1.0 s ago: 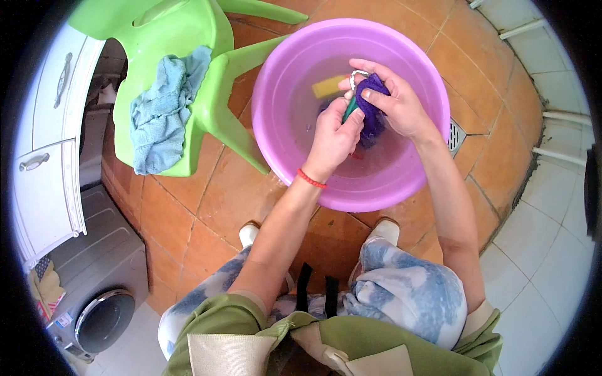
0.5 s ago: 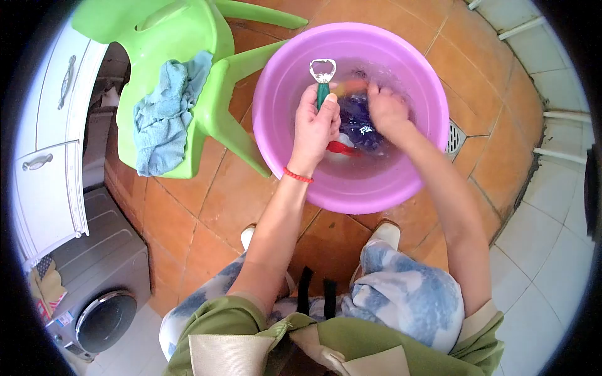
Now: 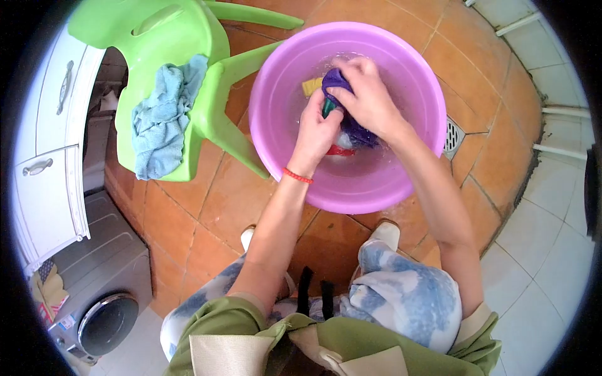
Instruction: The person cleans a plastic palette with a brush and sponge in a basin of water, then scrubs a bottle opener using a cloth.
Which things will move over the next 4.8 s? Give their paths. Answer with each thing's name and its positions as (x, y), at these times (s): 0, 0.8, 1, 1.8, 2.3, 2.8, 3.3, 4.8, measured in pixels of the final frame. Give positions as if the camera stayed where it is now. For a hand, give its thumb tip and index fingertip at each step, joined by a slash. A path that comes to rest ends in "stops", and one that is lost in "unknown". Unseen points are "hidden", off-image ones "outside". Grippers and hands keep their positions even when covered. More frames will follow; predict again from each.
green-handled metal bottle opener: (328, 106) (336, 111) (334, 110) (329, 97) (336, 99) (342, 102) (340, 96) (345, 105)
dark purple cloth: (348, 108) (355, 112) (355, 116) (358, 133) (351, 124) (352, 126) (355, 118) (360, 122)
left hand: (339, 109)/(339, 91) (346, 107)/(343, 100) (342, 110)/(341, 107) (335, 99)/(340, 99) (331, 102)/(340, 107) (340, 104)/(344, 102) (338, 99)/(344, 101) (345, 111)/(350, 120)
right hand: (335, 85)/(337, 55) (341, 99)/(340, 90) (342, 100)/(338, 87) (371, 116)/(370, 109) (333, 93)/(335, 80) (343, 78)/(352, 82) (343, 87)/(347, 69) (348, 103)/(343, 91)

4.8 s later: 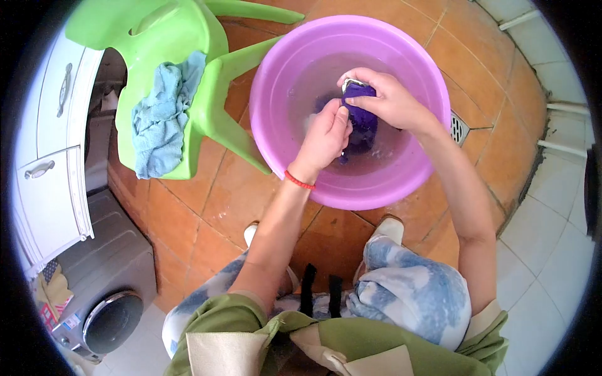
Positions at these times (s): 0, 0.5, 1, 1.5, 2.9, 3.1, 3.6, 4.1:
green-handled metal bottle opener: (346, 100) (334, 97) (321, 107) (325, 99) (317, 109) (313, 107) (311, 113) (314, 114)
dark purple cloth: (361, 117) (363, 113) (359, 113) (351, 124) (350, 125) (344, 118) (344, 128) (337, 120)
left hand: (346, 105)/(352, 114) (334, 98)/(340, 102) (318, 95)/(325, 94) (321, 84)/(332, 91) (325, 113)/(327, 110) (321, 114)/(321, 115) (319, 119)/(322, 105) (322, 114)/(322, 105)
right hand: (349, 97)/(343, 85) (373, 66)/(378, 70) (346, 68)/(346, 61) (339, 77)/(340, 67) (316, 90)/(313, 81) (314, 76)/(315, 74) (310, 101)/(319, 84) (317, 105)/(321, 94)

